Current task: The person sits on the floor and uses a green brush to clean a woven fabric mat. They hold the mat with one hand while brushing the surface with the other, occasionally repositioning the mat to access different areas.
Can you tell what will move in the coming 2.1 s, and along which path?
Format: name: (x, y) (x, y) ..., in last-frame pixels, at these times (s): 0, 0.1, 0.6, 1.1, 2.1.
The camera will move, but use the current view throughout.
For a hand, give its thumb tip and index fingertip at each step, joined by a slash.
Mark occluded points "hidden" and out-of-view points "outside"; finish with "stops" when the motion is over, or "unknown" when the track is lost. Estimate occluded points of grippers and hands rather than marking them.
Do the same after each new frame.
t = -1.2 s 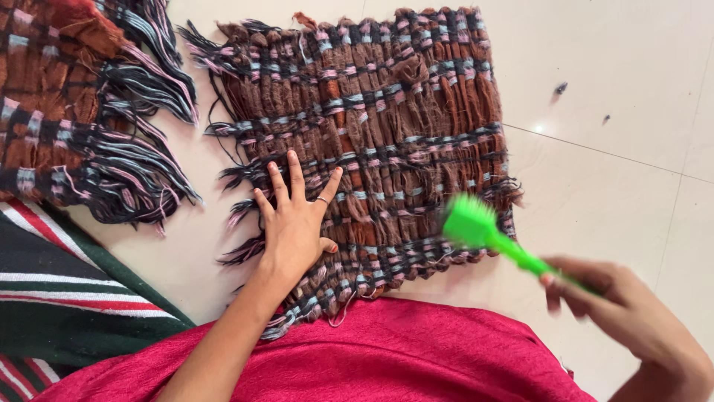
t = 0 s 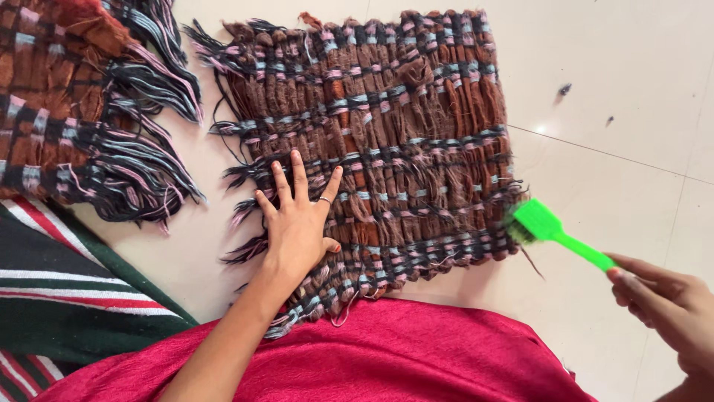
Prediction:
green plastic brush: (563, 240) (573, 212) (495, 204) (393, 189) (566, 158)
small brown woven fabric mat: (370, 160) (370, 160) (383, 181) (417, 197) (417, 197)
right hand: (609, 267)/(601, 254) (619, 257)/(615, 240) (518, 239)/(521, 220) (435, 242)/(418, 222) (571, 199)/(567, 199)

